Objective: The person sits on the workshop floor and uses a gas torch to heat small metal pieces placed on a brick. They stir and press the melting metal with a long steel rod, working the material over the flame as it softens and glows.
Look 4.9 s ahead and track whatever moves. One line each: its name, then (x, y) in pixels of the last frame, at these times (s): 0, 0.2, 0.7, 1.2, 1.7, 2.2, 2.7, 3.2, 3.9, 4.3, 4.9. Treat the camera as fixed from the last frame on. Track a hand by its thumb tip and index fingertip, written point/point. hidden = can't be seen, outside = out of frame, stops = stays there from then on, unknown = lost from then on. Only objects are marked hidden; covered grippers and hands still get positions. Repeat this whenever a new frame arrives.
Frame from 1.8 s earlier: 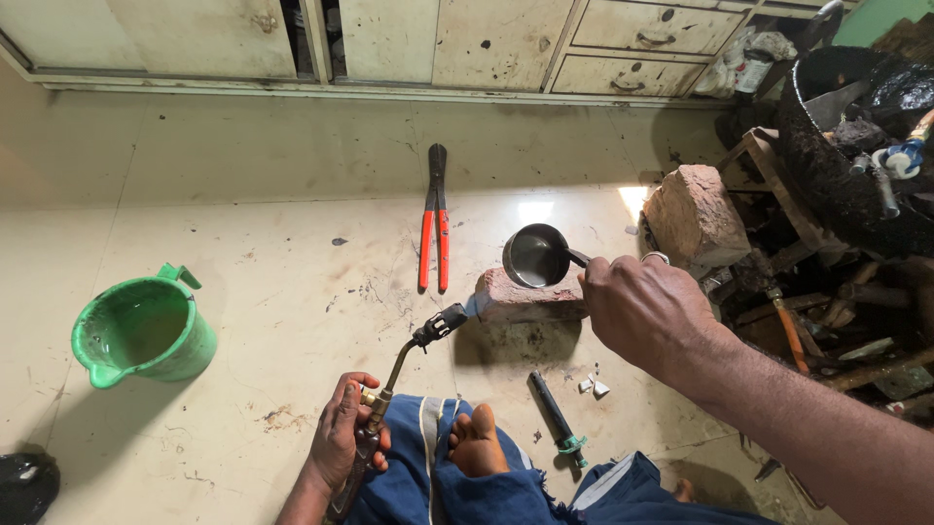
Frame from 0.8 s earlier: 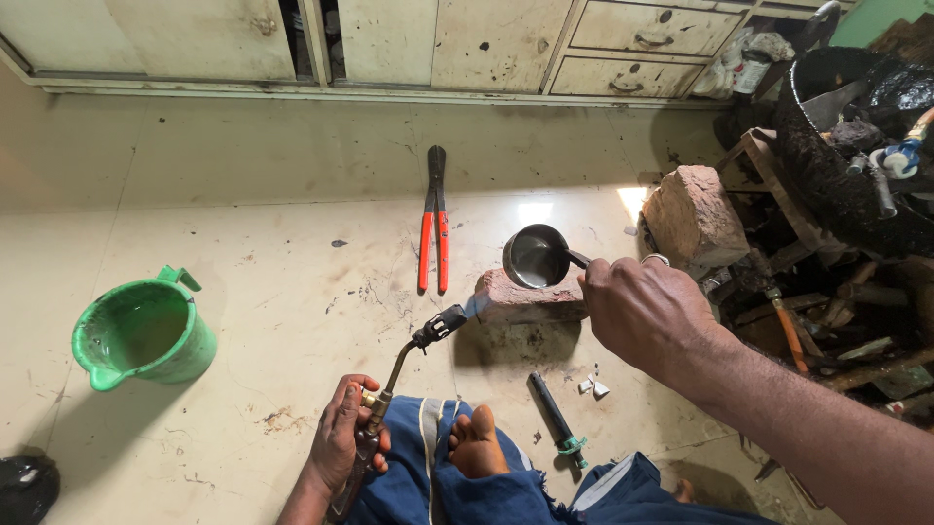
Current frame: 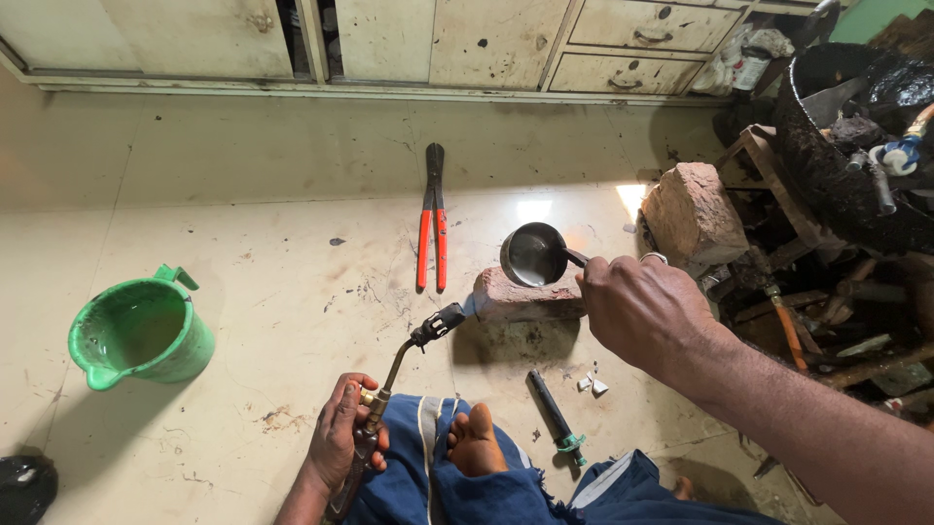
gas torch: (382, 395) (382, 396) (371, 405) (351, 398) (349, 396) (348, 396) (346, 398) (343, 400) (360, 388) (432, 331) (466, 324)
small steel cup: (534, 255) (534, 257) (605, 365) (634, 373) (654, 384) (654, 380) (646, 345) (638, 349) stops
small teal-handled pliers: (578, 258) (578, 260) (645, 374) (659, 385) (675, 396) (676, 393) (665, 355) (660, 355) (672, 407) (682, 412) (682, 412)
left hand: (352, 371)/(379, 381) (351, 371)/(378, 381) (347, 383)/(367, 392) (324, 381)/(343, 390) (321, 375)/(340, 387) (328, 375)/(343, 386) (325, 378)/(342, 386) (322, 381)/(339, 389) (339, 371)/(353, 376) (424, 335)/(415, 331) (472, 317)/(451, 314)
right hand: (600, 283)/(620, 293) (595, 285)/(619, 299) (645, 389)/(673, 404) (668, 398)/(673, 416) (682, 410)/(693, 423) (680, 407)/(689, 416) (669, 367)/(673, 382) (667, 368)/(675, 376) (655, 437)/(671, 437) (479, 445)/(477, 408) (495, 496)/(478, 464)

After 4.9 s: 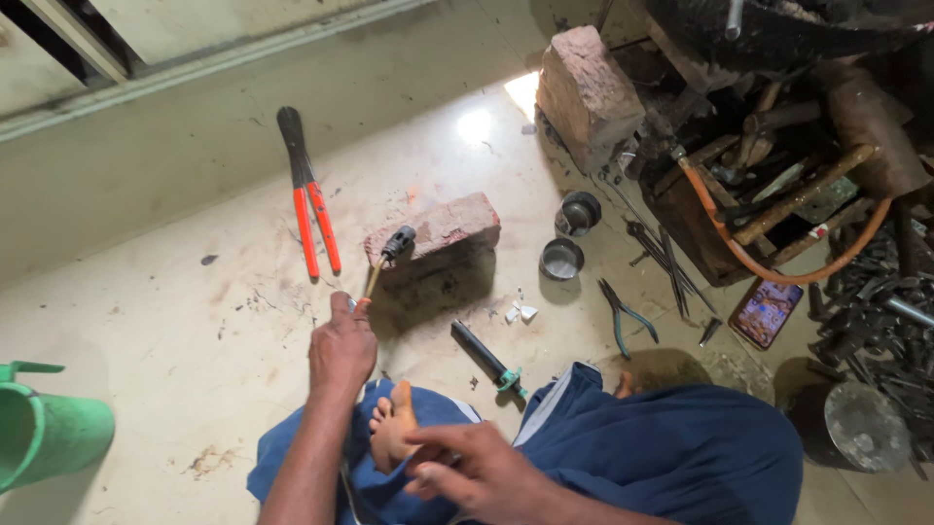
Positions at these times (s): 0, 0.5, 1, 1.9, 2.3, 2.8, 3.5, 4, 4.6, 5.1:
gas torch: (363, 303) (345, 323) (361, 311) stops
steel tweezers: (673, 271) (673, 271) (673, 271) (655, 291) (580, 333) (564, 332) (625, 268) (612, 266) (524, 221) (511, 226)
silvery metal piece: (528, 312) (528, 312) (528, 312) (528, 312) (528, 312) (525, 311) (558, 264) (552, 261) (456, 218) (438, 227)
left hand: (368, 294)/(349, 296) (338, 345)/(337, 322) (485, 461)/(497, 382) (468, 480)/(482, 417) (438, 486)/(455, 427) (278, 407)/(262, 385) (308, 394)/(286, 381) (311, 396)/(287, 384) (319, 383)/(299, 374) (369, 388)/(367, 368)
right hand: (429, 468)/(410, 441) (568, 422)/(554, 406) (670, 281)/(671, 259) (640, 292)/(643, 295) (572, 338)/(573, 329) (568, 342)/(559, 332) (609, 261)/(611, 258) (596, 258)/(600, 256) (515, 215)/(520, 210) (497, 221)/(503, 216)

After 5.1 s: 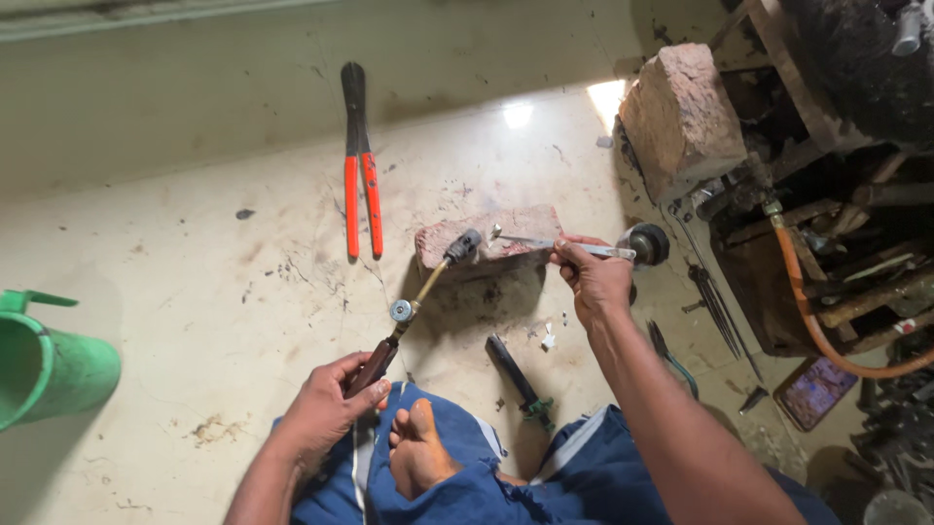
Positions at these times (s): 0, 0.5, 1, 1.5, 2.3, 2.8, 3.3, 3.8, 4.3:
gas torch: (409, 312) (374, 341) stops
steel tweezers: (569, 245) (575, 253) (601, 345) (581, 342) (649, 320) (654, 296) (547, 246) (606, 285) (584, 344)
silvery metal piece: (495, 232) (476, 242) stops
silvery metal piece: (549, 340) (549, 340) (549, 340) (542, 340) (591, 307) (608, 290) (473, 244) stops
left hand: (390, 387)/(389, 362) (363, 424)/(366, 406) (355, 434)/(362, 410) (354, 436)/(361, 408) (350, 439)/(357, 410) (347, 434)/(355, 407) (359, 433)/(366, 404) stops
right hand: (557, 237)/(563, 233) (563, 249)/(570, 246) (593, 342)/(598, 342) (570, 340)/(577, 340) (642, 317)/(645, 316) (641, 293)/(648, 292) (539, 239)/(540, 236) (586, 282)/(590, 276) (571, 342)/(576, 334)

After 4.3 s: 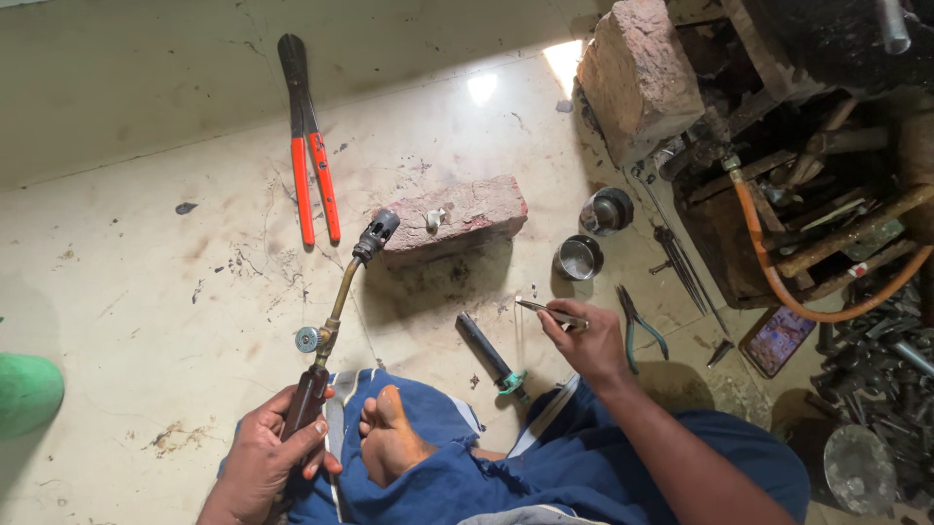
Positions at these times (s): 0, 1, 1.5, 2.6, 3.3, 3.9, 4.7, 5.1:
gas torch: (328, 332) (334, 334) (336, 337) (350, 333) stops
steel tweezers: (555, 314) (560, 293) (614, 269) (489, 236) (580, 310) (575, 307) (572, 322) (568, 322)
tiny metal scrap: (518, 299) (490, 265) (573, 256) (437, 215) hidden hidden hidden hidden
right hand: (542, 313)/(547, 305) (552, 292)/(555, 282) (604, 266)/(608, 262) (479, 236)/(480, 231) (571, 312)/(576, 301) (566, 307)/(570, 297) (565, 328)/(566, 315) (561, 328)/(561, 314)

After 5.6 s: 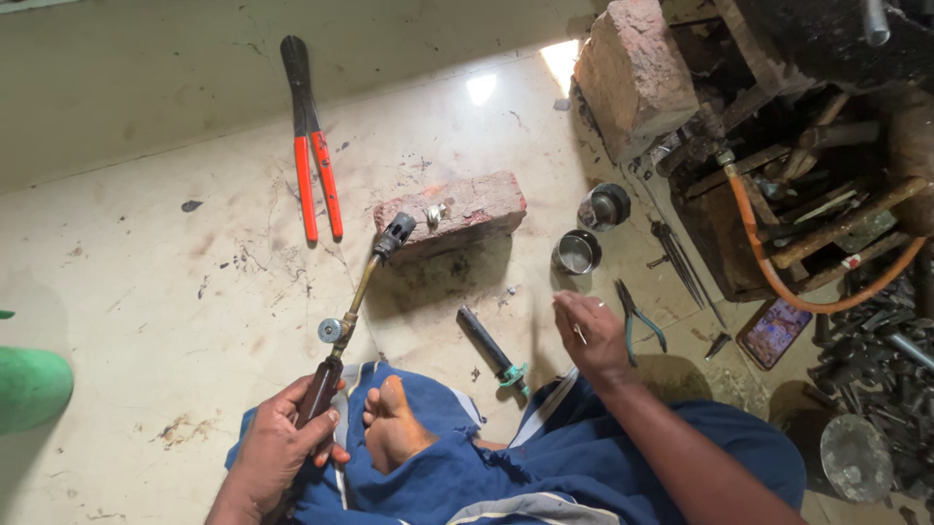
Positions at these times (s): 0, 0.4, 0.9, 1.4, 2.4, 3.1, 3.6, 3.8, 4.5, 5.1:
gas torch: (347, 325) (350, 319) (397, 328) (392, 331) (390, 339) stops
steel tweezers: (575, 327) (534, 297) (534, 319) stops
left hand: (338, 415)/(345, 389) (341, 404)/(348, 383) (374, 417)/(360, 389) (368, 421)/(350, 388) (364, 430)/(346, 391) (366, 426)/(344, 385) (365, 423)/(344, 384) (373, 419)/(351, 389) stops
right hand: (554, 313)/(553, 300) (541, 347)/(526, 316) (351, 328)/(386, 329) (366, 333)/(382, 323) (362, 342)/(378, 333) (378, 363)/(376, 328) (372, 369)/(376, 315) (368, 373)/(378, 317) (369, 365)/(380, 321) (373, 363)/(382, 324)

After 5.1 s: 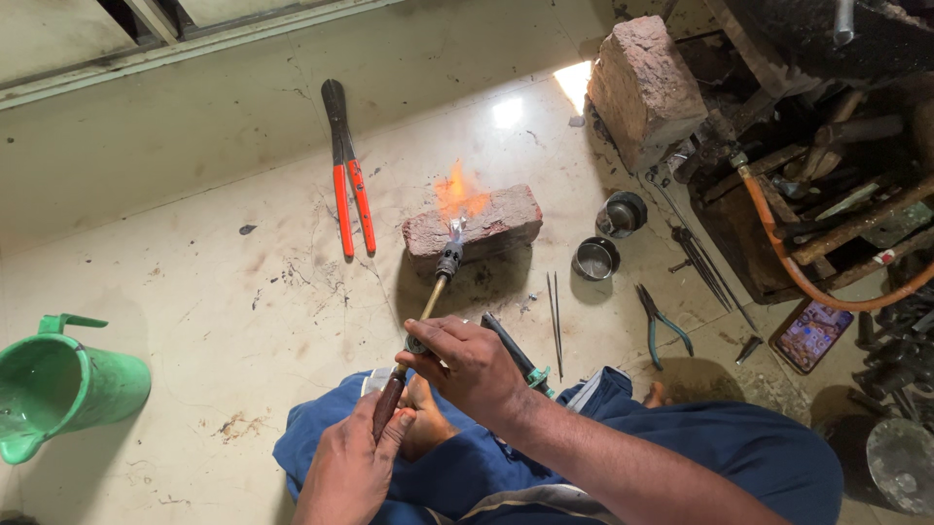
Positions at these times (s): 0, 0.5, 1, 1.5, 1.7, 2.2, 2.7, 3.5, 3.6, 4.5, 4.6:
gas torch: (416, 341) (416, 347) (416, 348) (415, 347) (415, 347) (415, 351) (393, 359) (368, 399) (371, 401) (398, 358) (393, 355)
long thin steel rod: (709, 260) (709, 260) (709, 260) (709, 260) (709, 260) (709, 260) (709, 260) (690, 236) (691, 239) (746, 257) (727, 274)
left hand: (407, 413)/(387, 386) (406, 420)/(386, 393) (405, 420)/(385, 393) (406, 422)/(383, 393) (406, 421)/(383, 394) (403, 426)/(381, 402) (385, 434)/(363, 406) (393, 439)/(373, 420) (390, 440)/(370, 422) (386, 428)/(369, 412) (383, 425)/(366, 409)
right hand: (401, 360)/(409, 324) (401, 364)/(399, 329) (400, 363)/(397, 330) (401, 365)/(398, 332) (401, 365)/(396, 333) (401, 370)/(398, 336) (563, 295)/(561, 269) (708, 246)/(696, 236) (707, 243)/(697, 233) (761, 258)/(754, 259) (727, 273)/(717, 265)

